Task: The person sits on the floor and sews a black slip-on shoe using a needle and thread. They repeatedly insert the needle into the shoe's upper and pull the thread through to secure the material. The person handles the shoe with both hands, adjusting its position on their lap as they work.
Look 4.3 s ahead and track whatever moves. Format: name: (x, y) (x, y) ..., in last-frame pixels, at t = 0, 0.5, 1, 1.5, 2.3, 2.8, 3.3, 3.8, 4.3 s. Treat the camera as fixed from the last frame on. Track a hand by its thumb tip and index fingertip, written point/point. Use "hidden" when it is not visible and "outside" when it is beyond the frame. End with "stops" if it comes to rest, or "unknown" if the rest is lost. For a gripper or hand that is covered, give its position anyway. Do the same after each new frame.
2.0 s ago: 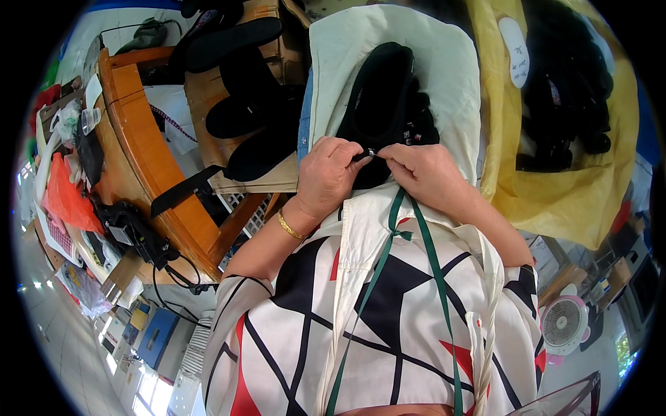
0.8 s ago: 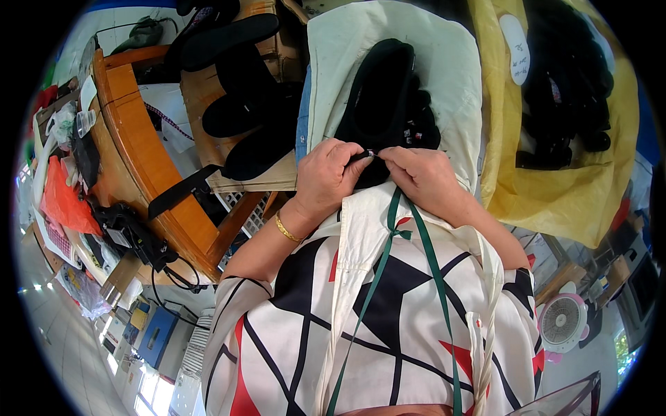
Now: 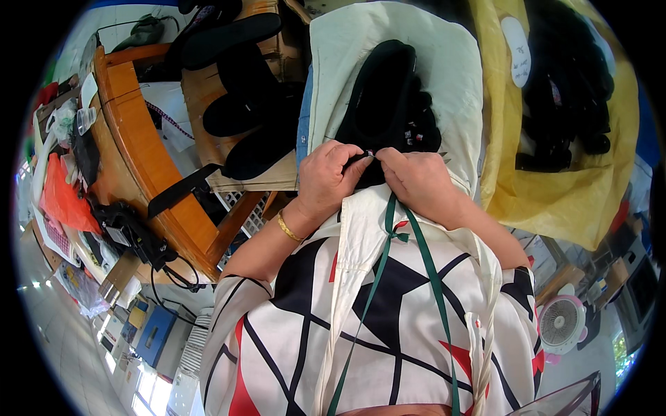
black slip-on shoe: (379, 107) (378, 107) (378, 106) (380, 95) (371, 122) (374, 117) (377, 119) (377, 115) (357, 81)
sewing needle: hidden hidden hidden (369, 145) (370, 113) (383, 99) (397, 84) (410, 70) hidden
left hand: (367, 162)/(359, 155) (366, 162)/(358, 154) (364, 166)/(360, 156) (361, 170)/(367, 159) (362, 165)/(363, 153) (365, 166)/(367, 154) (365, 161)/(364, 153) (357, 164)/(325, 163) (307, 124)/(286, 111)
right hand: (389, 170)/(385, 159) (392, 169)/(384, 157) (383, 159)/(383, 152) (375, 148)/(374, 143) (370, 88)/(371, 102) (357, 101)/(358, 110) (349, 92)/(346, 101) (421, 76)/(416, 70) (412, 137)/(429, 130)

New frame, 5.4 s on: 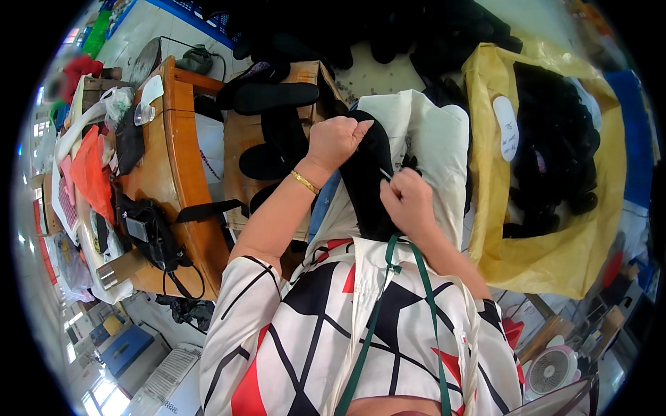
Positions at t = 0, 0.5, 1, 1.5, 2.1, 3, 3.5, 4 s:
sewing needle: (385, 174) (379, 175) (372, 176) (362, 149) (361, 150) (361, 147) hidden hidden
left hand: (372, 125)/(349, 137) (389, 153)/(351, 141) (372, 140)/(344, 144) (353, 141)/(350, 147) (354, 141)/(350, 149) (354, 139)/(352, 146) (354, 141)/(356, 144) (360, 142)/(359, 148)
right hand: (383, 181)/(399, 192) (405, 212)/(407, 211) (380, 184)/(380, 188) (374, 162)/(372, 159) (373, 161)/(371, 158) (373, 155)/(372, 152) (370, 148)/(373, 143) (368, 120)/(370, 125)

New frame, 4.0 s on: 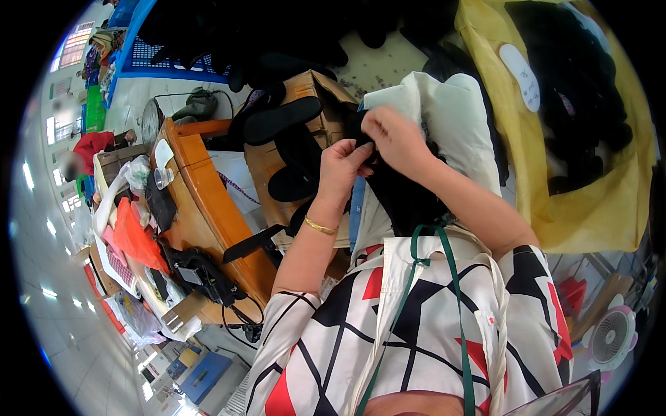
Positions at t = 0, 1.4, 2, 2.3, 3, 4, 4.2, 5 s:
black slip-on shoe: (393, 179) (399, 172) (389, 188) (408, 214) (411, 216) (411, 216) (415, 215) (418, 215)
left hand: (369, 145)/(370, 151) (384, 157)/(380, 140) (390, 154)/(400, 138) (418, 191)/(431, 176) (422, 197)/(416, 196) (419, 191)/(412, 193) (426, 191)/(411, 190) (439, 204)/(429, 202)
right hand: (367, 122)/(372, 126) (417, 152)/(437, 156) (441, 198)/(463, 208) (462, 222)/(476, 225) (447, 197)/(446, 192) (452, 170)/(454, 167) (453, 170)/(455, 168) (435, 268)/(437, 263)

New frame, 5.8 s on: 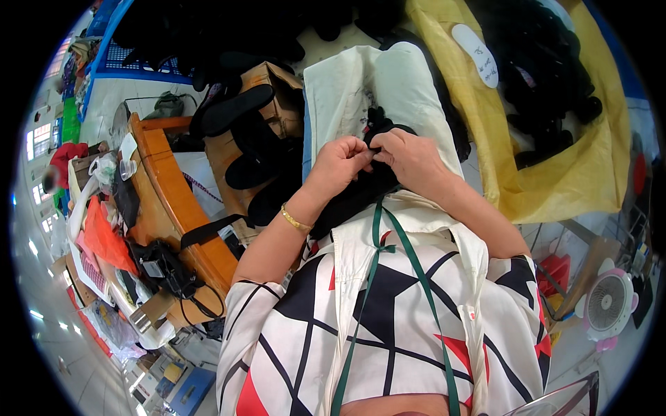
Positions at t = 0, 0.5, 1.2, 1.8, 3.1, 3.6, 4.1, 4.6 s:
black slip-on shoe: (363, 187) (376, 179) (375, 179) (370, 173) (369, 178) (369, 178) (365, 165) (371, 165)
small metal scissors: hidden hidden hidden hidden (395, 147) (393, 152) (399, 190) (399, 190)
left hand: (371, 155)/(370, 158) (375, 159)/(371, 157) (392, 145)/(384, 145) (384, 133)/(379, 134) (380, 140)/(380, 142) (378, 141)/(378, 143) (379, 179)/(372, 178) (383, 187)/(376, 179)
right hand: (382, 154)/(379, 149) (389, 134)/(390, 133) (417, 107)/(419, 109) (398, 184)/(410, 185) (393, 153)/(408, 151) (388, 162)/(403, 156) (401, 128)/(399, 135) (419, 128)/(426, 132)

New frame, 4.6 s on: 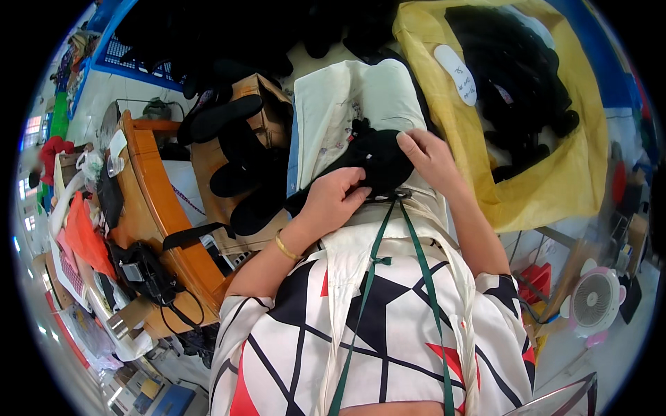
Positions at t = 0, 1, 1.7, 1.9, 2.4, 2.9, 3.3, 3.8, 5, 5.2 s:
black slip-on shoe: (356, 172) (390, 149) hidden hidden hidden hidden hidden hidden hidden hidden
sewing needle: hidden hidden hidden hidden hidden hidden hidden (373, 166) (365, 217) (365, 218)
black fabric bow with bead: hidden hidden hidden hidden (364, 169) (362, 187) (367, 190) (369, 190) (374, 221) (374, 223)
left hand: (367, 192)/(360, 185) (337, 156)/(345, 158) (375, 162)/(374, 158) (371, 152)/(369, 153) (371, 165)/(369, 165) (366, 190)/(365, 180) (367, 192)/(369, 187) (362, 194)/(365, 191) (359, 223)/(368, 211) (361, 226)/(369, 212)
right hand: (403, 136)/(408, 142) (450, 138)/(442, 142) (394, 173)/(395, 160) (398, 165)/(397, 156) (390, 171)/(394, 154) (380, 177)/(386, 174) (383, 177)/(387, 176) (377, 188)/(383, 190) (395, 215)/(382, 212) (389, 214)/(378, 213)

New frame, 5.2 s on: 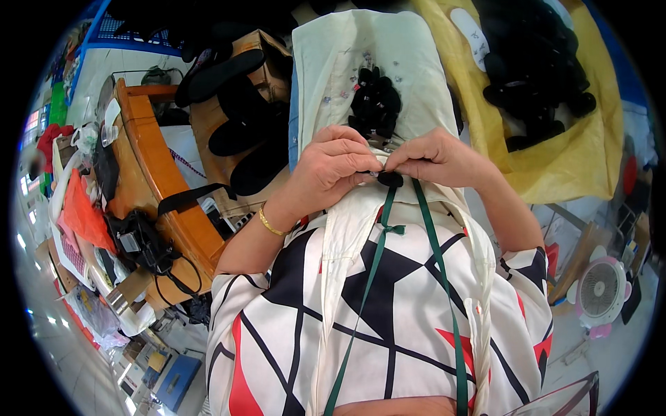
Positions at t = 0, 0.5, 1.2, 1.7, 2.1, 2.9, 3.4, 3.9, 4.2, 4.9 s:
black slip-on shoe: (226, 73) (226, 73) (226, 73) (226, 73) (226, 73) (226, 73) (226, 73) (226, 76) (206, 67) (330, 113)
sewing needle: (375, 173) hidden hidden hidden hidden (387, 115) (363, 82) hidden hidden hidden
black fabric bow with bead: (385, 178) (386, 182) (387, 187) (386, 184) (368, 149) (348, 121) (356, 101) (359, 99) (364, 99) (400, 63)
left hand: (370, 181)/(380, 165) (374, 185)/(379, 172) (374, 187)/(379, 176) (373, 186)/(377, 174) (372, 162)/(371, 150) (355, 124)/(353, 112) (322, 86)/(319, 82) (246, 74)/(239, 62) (228, 66)/(219, 49) (272, 131)/(273, 111)
right hand: (403, 169)/(390, 168) (395, 174)/(388, 172) (397, 180)/(387, 178) (389, 178)/(387, 166) (382, 149)/(381, 139) (406, 110)/(405, 112) (370, 105)/(371, 98) (369, 104)/(372, 98) (375, 103)/(377, 98) (414, 72)/(408, 76)

